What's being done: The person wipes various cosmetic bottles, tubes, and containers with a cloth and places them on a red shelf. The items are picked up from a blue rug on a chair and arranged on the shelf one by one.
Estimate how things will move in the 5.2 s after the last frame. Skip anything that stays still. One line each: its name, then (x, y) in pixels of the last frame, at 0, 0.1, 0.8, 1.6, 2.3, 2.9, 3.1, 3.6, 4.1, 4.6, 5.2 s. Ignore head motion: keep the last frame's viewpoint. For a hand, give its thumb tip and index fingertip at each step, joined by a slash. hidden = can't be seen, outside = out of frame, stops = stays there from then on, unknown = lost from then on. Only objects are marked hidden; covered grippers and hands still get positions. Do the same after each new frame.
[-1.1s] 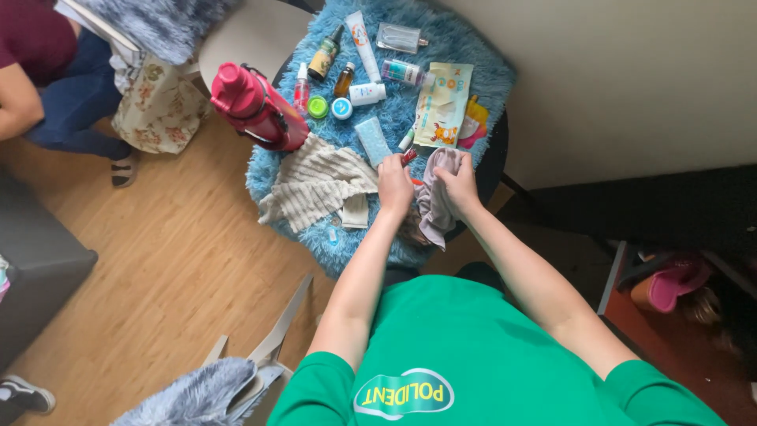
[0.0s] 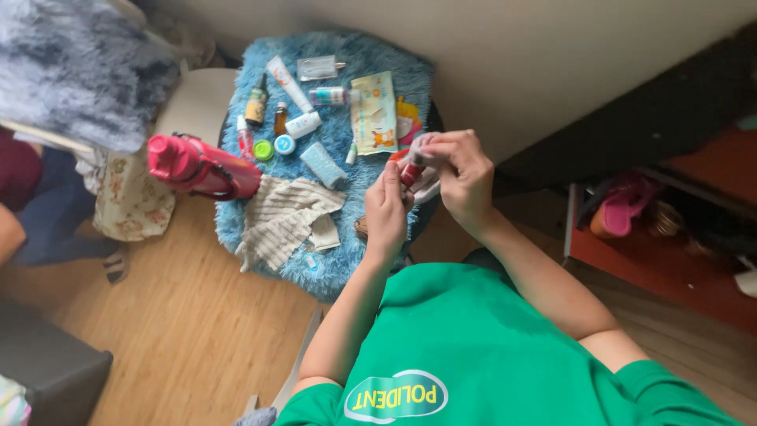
small dark red tube with pale cap: (410, 174) (420, 179) outside outside outside outside outside outside outside outside outside
pale gray wiping cloth with orange trim: (423, 166) (436, 178) outside outside outside outside outside outside outside outside outside
left hand: (392, 164)/(416, 173) (400, 167)/(427, 165) (743, 245)/outside outside outside outside outside outside outside outside outside
right hand: (433, 161)/(423, 155) (448, 160)/(441, 154) outside outside outside outside outside outside outside outside outside

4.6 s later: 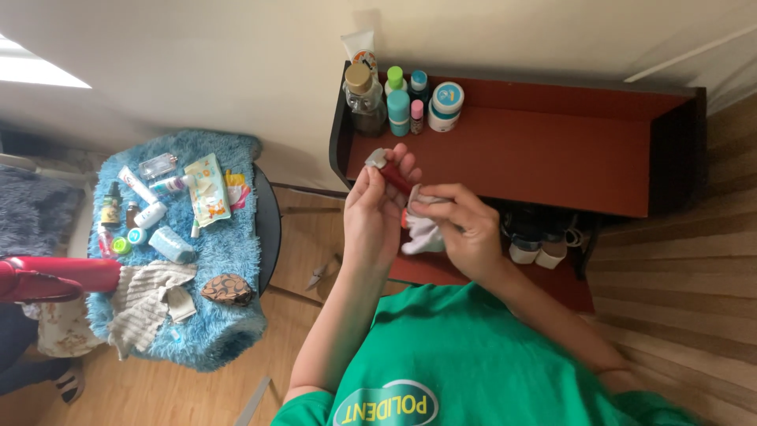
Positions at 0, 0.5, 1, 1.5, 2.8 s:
small dark red tube with pale cap: (394, 176) (414, 176) (382, 170) (427, 150) (373, 136)
pale gray wiping cloth with orange trim: (423, 227) (424, 218) (435, 231) (459, 215) (443, 209)
left hand: (372, 167)/(394, 149) (400, 179)/(419, 161) (356, 156)/(354, 131) (413, 164)/(405, 143) (372, 149)/(365, 141)
right hand: (428, 210)/(421, 205) (427, 207)/(412, 202) (428, 205)/(425, 196) (438, 144)/(445, 134) (379, 144)/(382, 139)

